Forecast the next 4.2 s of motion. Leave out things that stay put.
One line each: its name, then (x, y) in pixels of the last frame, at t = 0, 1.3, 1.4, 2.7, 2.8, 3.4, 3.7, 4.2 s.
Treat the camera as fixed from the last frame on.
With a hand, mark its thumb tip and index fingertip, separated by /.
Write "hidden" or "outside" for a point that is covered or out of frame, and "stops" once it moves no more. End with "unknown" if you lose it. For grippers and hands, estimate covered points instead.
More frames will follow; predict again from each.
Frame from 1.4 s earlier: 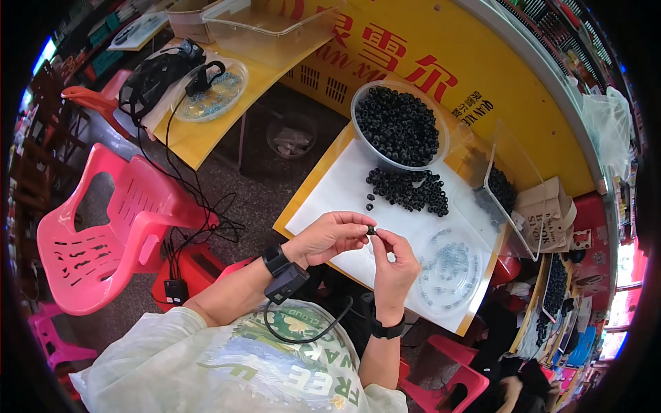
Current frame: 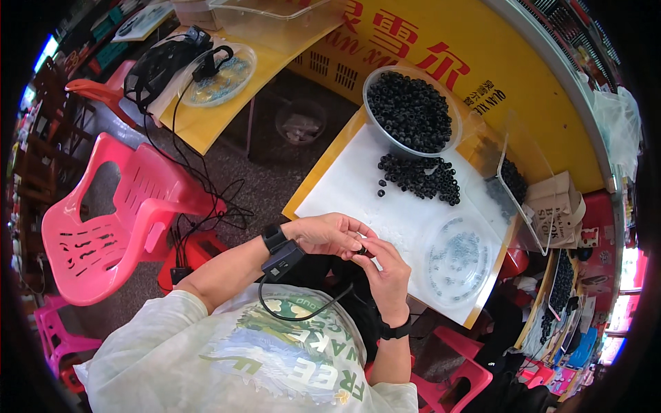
black plastic ring cap: (381, 193) (386, 193) (385, 195) (369, 223) (367, 222) (356, 205) stops
left hand: (358, 247)/(375, 239) (382, 195)/(385, 188) (378, 210)/(382, 202) (364, 227)/(366, 221) (363, 225)/(365, 219) (352, 206)/(353, 199) stops
right hand: (359, 257)/(365, 241) (395, 226)/(398, 215) (388, 220)/(391, 210) (381, 233)/(381, 228) (385, 232)/(385, 227) (453, 278)/(459, 273) (462, 302)/(461, 300) (459, 303)/(456, 303)

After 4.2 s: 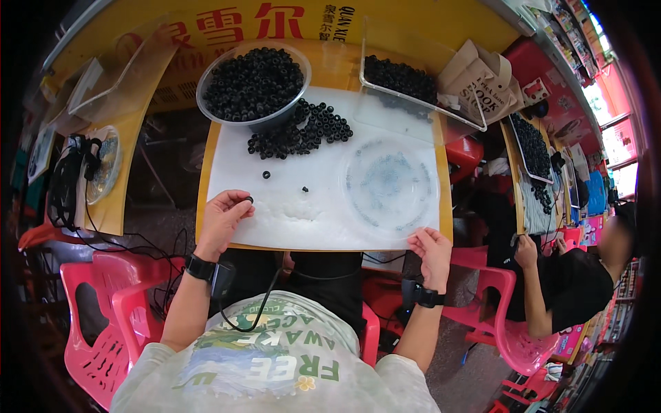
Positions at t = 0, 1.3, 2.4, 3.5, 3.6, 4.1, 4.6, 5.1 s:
black plastic ring cap: (249, 199) (249, 198) (288, 212) (274, 204) (276, 204) (280, 207) (281, 209) (283, 222)
small black plastic plug: (305, 189) (305, 189) (305, 189) (295, 200) (289, 205) (288, 207) (284, 211) hidden
left hand: (246, 203)/(246, 195) (246, 202)/(247, 195) (279, 213)/(287, 205) (266, 207)/(272, 198) (267, 207)/(273, 198) (272, 209)/(277, 201) (273, 208)/(281, 200) (275, 220)/(287, 200)
right hand: (423, 229)/(420, 230) (426, 202)/(427, 200) (293, 216)/(290, 205) (300, 202)/(297, 192) (296, 209)/(292, 196) (291, 214)/(289, 204) (286, 218)/(286, 205) (286, 232)/(284, 213)

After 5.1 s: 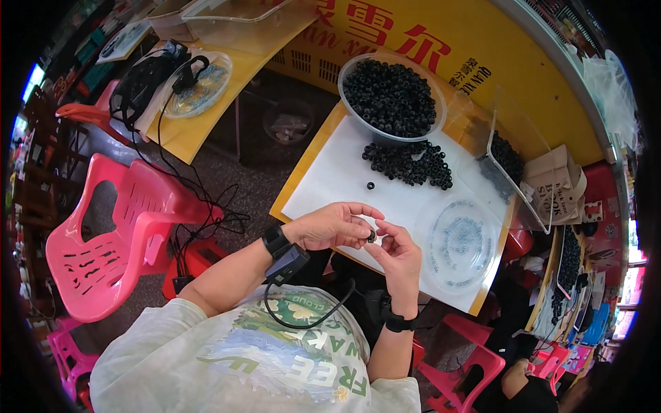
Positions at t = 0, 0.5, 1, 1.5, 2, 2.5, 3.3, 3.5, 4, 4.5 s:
black plastic ring cap: (371, 186) (371, 186) (368, 180) (362, 196) (359, 197) (358, 198) (358, 198) (357, 198) (358, 197) (397, 225)
left hand: (368, 232)/(380, 218) (364, 239)/(376, 227) (368, 187)/(365, 178) (360, 199)/(359, 194) (356, 202)/(356, 196) unknown
right hand: (369, 246)/(375, 229) (368, 250)/(371, 235) (530, 222)/(535, 214) (480, 268)/(482, 264) (484, 265)/(486, 262) (489, 269)/(491, 265) (486, 262)/(489, 258) (484, 259)/(487, 256) (487, 263)/(487, 262) (417, 240)/(414, 237)

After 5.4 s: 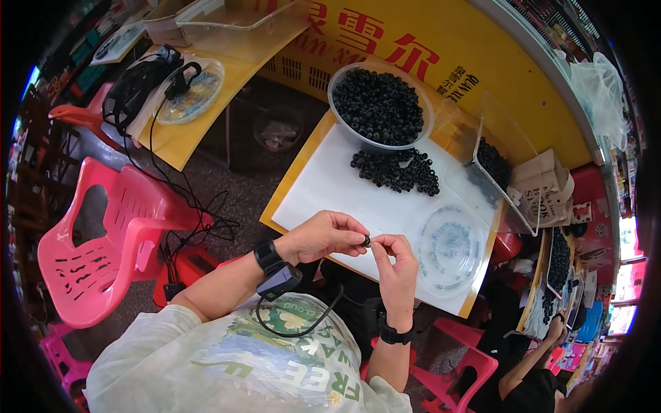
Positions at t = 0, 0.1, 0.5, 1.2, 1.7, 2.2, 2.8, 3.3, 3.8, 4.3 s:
black plastic ring cap: (366, 242) (364, 243) (347, 219) (349, 217) (367, 220) (367, 224) (364, 239) hidden hidden hidden
small black plastic plug: hidden hidden hidden (389, 199) (379, 227) (366, 229) hidden hidden hidden hidden
black plastic ring cap: hidden hidden hidden hidden hidden hidden hidden hidden (374, 188) (349, 223)
left hand: (360, 236)/(366, 234) (358, 238)/(365, 236) (340, 216)/(346, 213) (341, 213)/(347, 210) (360, 217)/(366, 213) (361, 221)/(368, 215) (358, 235)/(370, 225) (342, 215)/(353, 217) (336, 209)/(345, 209) (344, 223)/(350, 217)
right hand: (376, 245)/(377, 242) (373, 245)/(376, 241) (391, 210)/(391, 205) (394, 200)/(394, 191) (383, 232)/(384, 224) (367, 236)/(373, 228) (357, 246)/(361, 231) (465, 181)/(476, 166) (374, 196)/(377, 189) (423, 261)/(425, 252)

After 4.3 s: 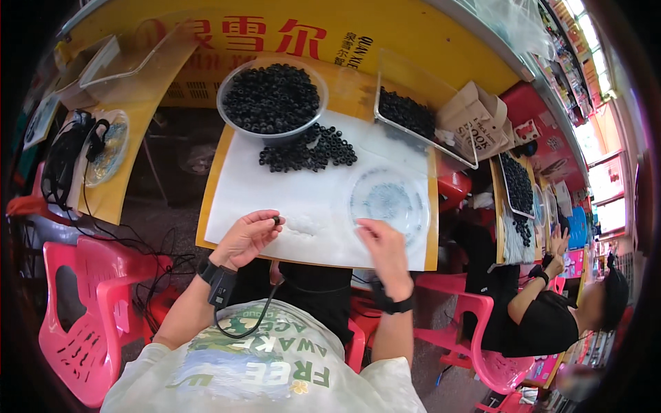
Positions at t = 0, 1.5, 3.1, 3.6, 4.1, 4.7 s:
tiny metal spring: hidden (414, 211) (325, 216) (321, 219) (323, 217) (326, 208)
left hand: (271, 221)/(276, 214) (272, 218)/(280, 213) (320, 218)/(323, 216) (318, 221)/(322, 216) (317, 217)/(320, 217) (321, 206)/(324, 207)
right hand: (362, 232)/(362, 223) (419, 212)/(418, 210) (330, 220)/(329, 217) (327, 223)/(329, 219) (324, 224)/(327, 216) (327, 212)/(331, 209)

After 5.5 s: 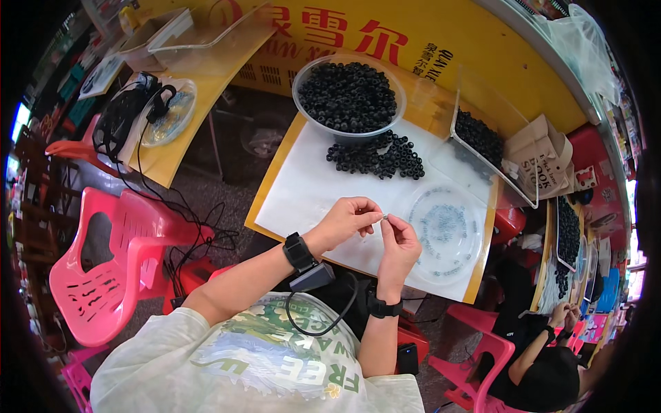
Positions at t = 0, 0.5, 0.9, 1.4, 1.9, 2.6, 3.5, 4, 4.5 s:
left hand: (379, 214)/(381, 216) (371, 208)/(375, 215) (376, 209)/(378, 214) (378, 220)/(381, 218) (375, 219)/(377, 218) (374, 223)/(377, 217) (373, 227)/(379, 219) (370, 226)/(373, 224) (370, 209)/(369, 204)
right hand: (386, 222)/(389, 216) (382, 221)/(384, 214) (383, 220)/(384, 213) (385, 226)/(387, 216) (382, 225)/(383, 218) (380, 229)/(383, 221) (382, 228)/(380, 225) (379, 230)/(380, 226) (402, 235)/(407, 231)

